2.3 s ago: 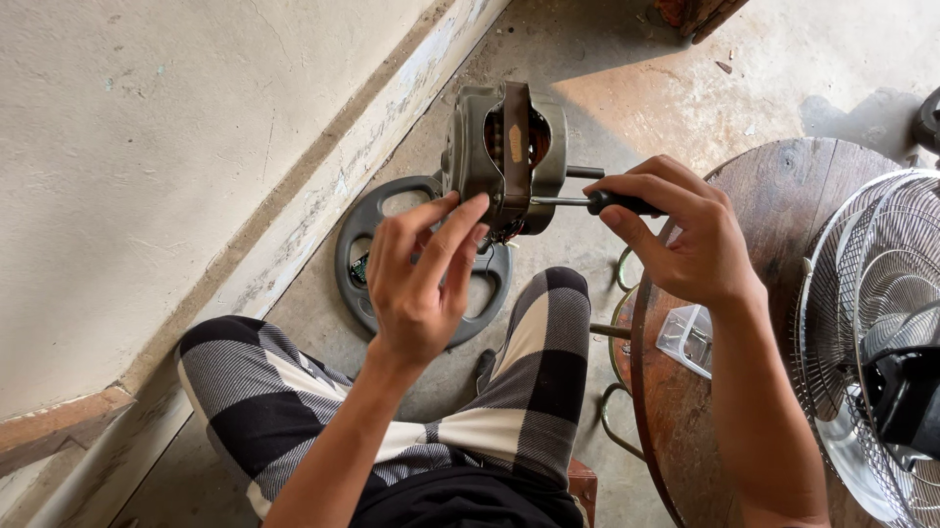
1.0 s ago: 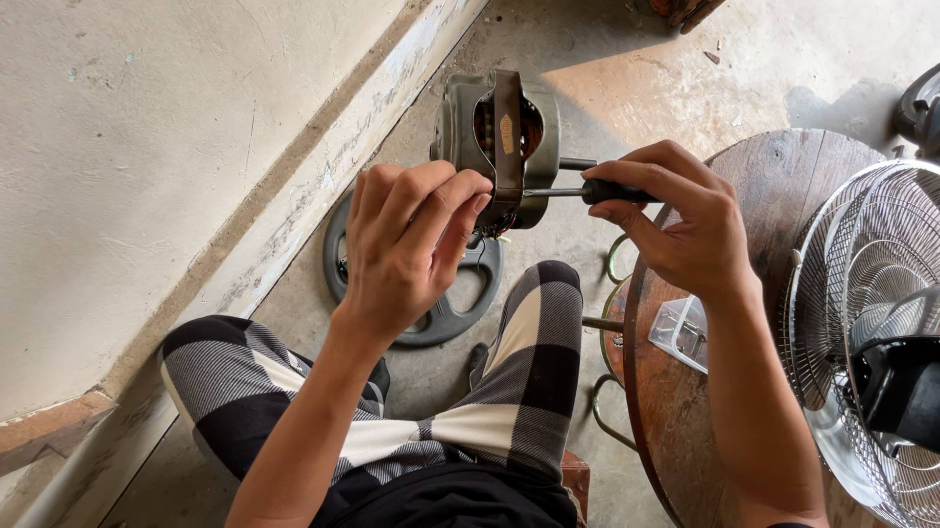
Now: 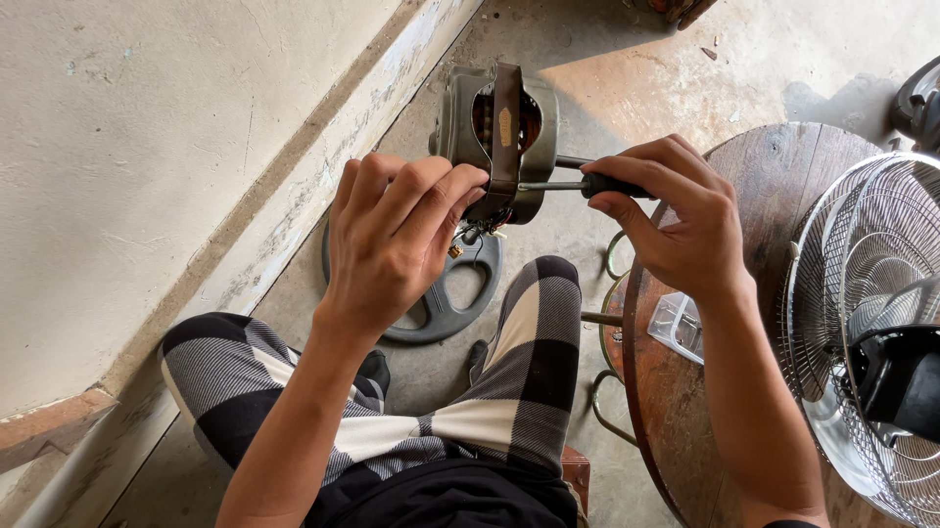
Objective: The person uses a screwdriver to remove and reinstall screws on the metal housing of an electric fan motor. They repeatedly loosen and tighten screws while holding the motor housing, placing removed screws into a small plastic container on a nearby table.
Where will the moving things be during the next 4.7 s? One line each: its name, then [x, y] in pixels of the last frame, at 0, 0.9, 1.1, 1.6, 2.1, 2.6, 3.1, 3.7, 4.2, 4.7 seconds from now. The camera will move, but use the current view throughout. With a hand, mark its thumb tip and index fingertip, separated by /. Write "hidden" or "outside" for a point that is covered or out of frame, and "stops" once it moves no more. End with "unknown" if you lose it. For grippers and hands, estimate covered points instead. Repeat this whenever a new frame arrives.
right hand: [589, 203]/[593, 169] [586, 216]/[594, 178] [581, 217]/[593, 176] [584, 212]/[592, 171] [582, 213]/[592, 176] [581, 217]/[589, 191] [578, 216]/[584, 176] [571, 221]/[580, 184] [575, 214]/[574, 176] [575, 222]/[577, 190]

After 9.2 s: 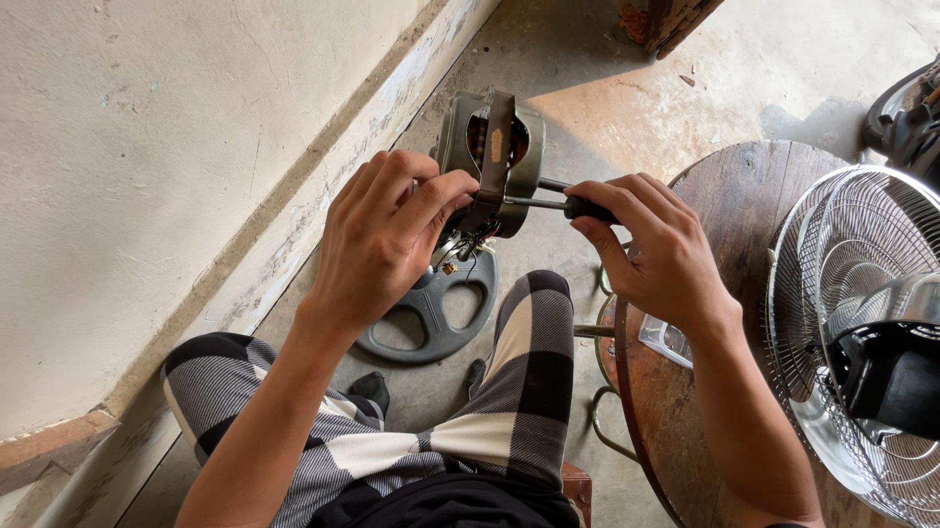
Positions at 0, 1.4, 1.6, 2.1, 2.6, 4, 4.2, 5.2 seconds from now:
black-handled screwdriver: [571, 207] [572, 210] [571, 210] [569, 209] [569, 213] [649, 393] [661, 410] [684, 471]
small metal nut: hidden hidden hidden hidden hidden [590, 383] [600, 401] [639, 460]
left hand: [464, 203]/[465, 185] [466, 205]/[467, 183] [464, 205]/[464, 183] [465, 206]/[458, 187] [457, 216]/[450, 202] [608, 410]/[614, 399] [615, 432]/[621, 427] [667, 479]/[677, 469]
right hand: [575, 224]/[576, 193] [568, 233]/[572, 197] [567, 230]/[573, 197] [564, 230]/[567, 197] [564, 232]/[568, 201] [618, 401]/[609, 387] [627, 415]/[619, 401] [658, 471]/[648, 461]

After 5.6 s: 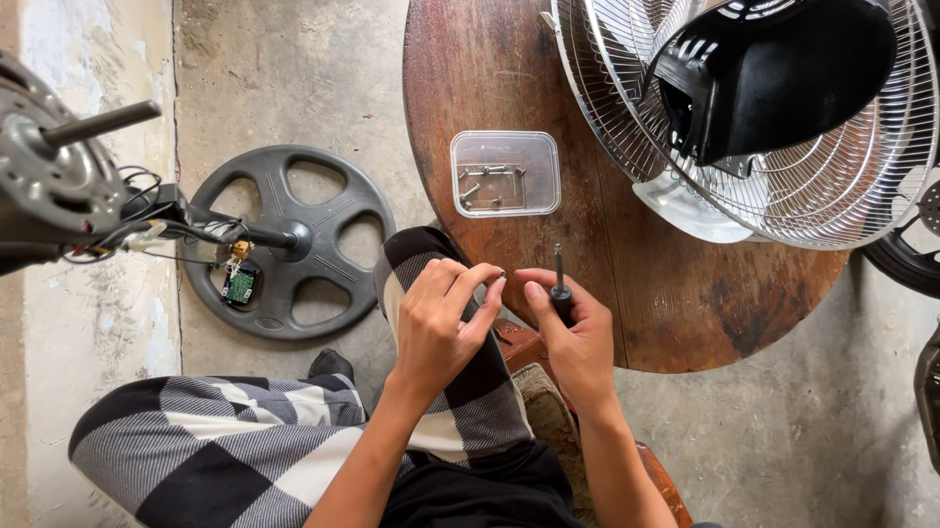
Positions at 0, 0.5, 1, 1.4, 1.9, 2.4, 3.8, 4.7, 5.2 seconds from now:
black-handled screwdriver: [560, 290] [545, 274] [545, 271] [517, 283] [257, 269] [121, 175] [109, 154] [131, 159] [116, 159]
small metal nut: [504, 274] [507, 253] stops
left hand: [497, 284]/[492, 271] [503, 260]/[499, 244] [492, 265]/[488, 244] [369, 297]/[358, 292] outside outside outside outside outside
right hand: [530, 288]/[520, 275] [525, 275]/[515, 253] [523, 271]/[516, 251] [495, 297]/[494, 268] [264, 299]/[244, 257] [132, 203]/[104, 161] [135, 181]/[88, 143] [145, 187]/[107, 142] [134, 177]/[108, 142]

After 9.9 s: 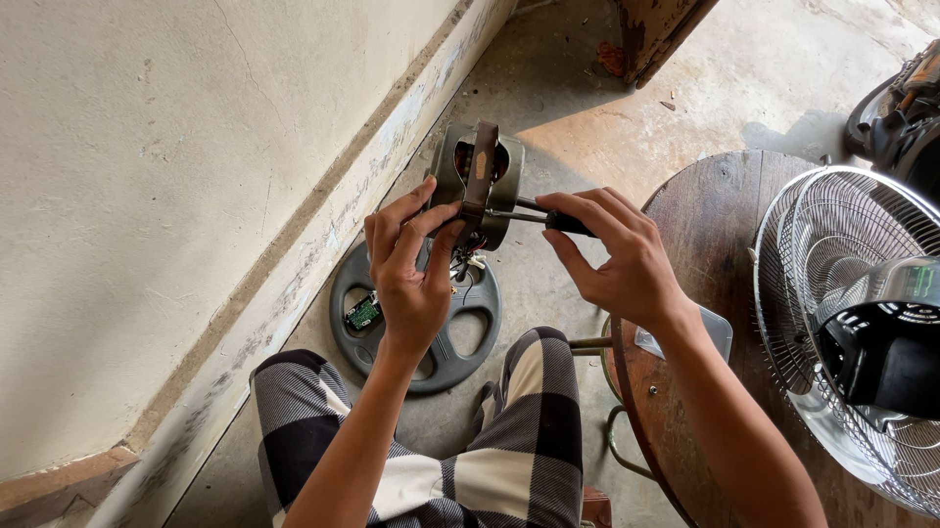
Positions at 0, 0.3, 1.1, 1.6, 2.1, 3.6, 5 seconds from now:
right hand: [545, 236]/[542, 201] [542, 245]/[541, 206] [539, 247]/[538, 211] [540, 239]/[539, 217] [539, 236]/[542, 205] [518, 230]/[527, 207] [515, 228]/[528, 209]

